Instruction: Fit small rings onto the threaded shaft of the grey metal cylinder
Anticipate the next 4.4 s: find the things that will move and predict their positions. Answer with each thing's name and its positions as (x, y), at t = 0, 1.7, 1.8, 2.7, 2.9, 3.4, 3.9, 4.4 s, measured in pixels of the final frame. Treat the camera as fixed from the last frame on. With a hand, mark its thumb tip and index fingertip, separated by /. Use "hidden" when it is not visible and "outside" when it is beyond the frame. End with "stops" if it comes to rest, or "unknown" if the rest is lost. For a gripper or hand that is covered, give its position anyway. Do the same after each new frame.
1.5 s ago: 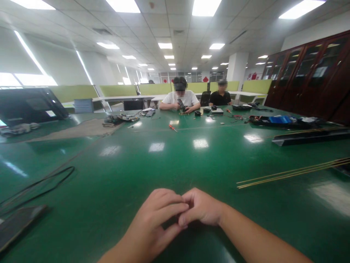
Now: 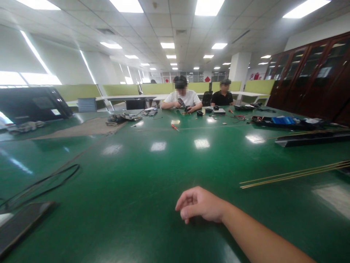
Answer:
right hand: (179, 220)/(177, 212) (178, 219)/(177, 212) (179, 216)/(178, 206) (193, 198)/(188, 187) (191, 197)/(186, 190) (190, 194)/(187, 193) stops

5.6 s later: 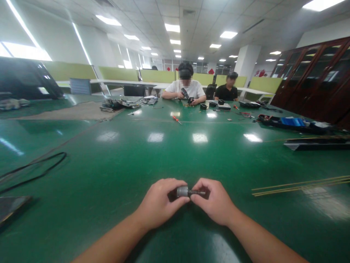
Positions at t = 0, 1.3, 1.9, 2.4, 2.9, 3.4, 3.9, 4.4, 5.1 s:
left hand: (188, 199)/(189, 189) (187, 199)/(188, 188) (187, 198)/(187, 189) (186, 197)/(186, 188) (185, 197)/(186, 188) (185, 196)/(185, 187) (184, 195)/(184, 186) stops

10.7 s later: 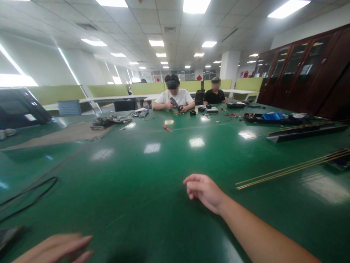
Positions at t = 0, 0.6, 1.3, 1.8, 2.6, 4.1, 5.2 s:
grey metal cylinder with threaded shaft: hidden hidden hidden (129, 206) (176, 196) stops
right hand: (185, 185)/(184, 185) (182, 196)/(181, 192) (181, 199)/(181, 194) (185, 195)/(184, 182) (185, 204)/(180, 194) (185, 201)/(184, 200) (186, 199)/(185, 200)

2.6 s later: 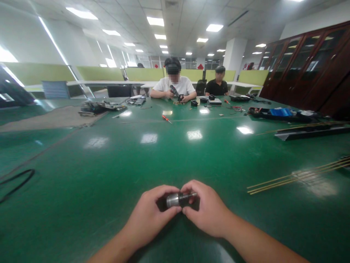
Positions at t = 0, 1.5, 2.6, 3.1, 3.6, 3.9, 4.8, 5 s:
right hand: (188, 209)/(182, 197) (188, 205)/(186, 205) (189, 204)/(188, 205) (189, 204)/(189, 205) (187, 204)/(189, 205) (188, 204)/(189, 205) (188, 203)/(190, 204) (186, 201)/(189, 202)

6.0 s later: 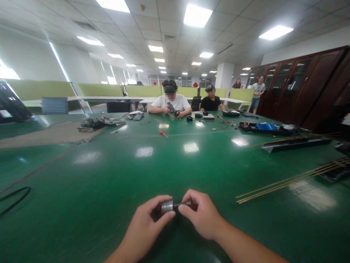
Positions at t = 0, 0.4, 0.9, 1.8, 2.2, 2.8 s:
right hand: (181, 209)/(185, 210) (181, 207)/(186, 211) (181, 208)/(185, 210) (182, 204)/(187, 209) (184, 199)/(188, 208) (188, 190)/(189, 207)

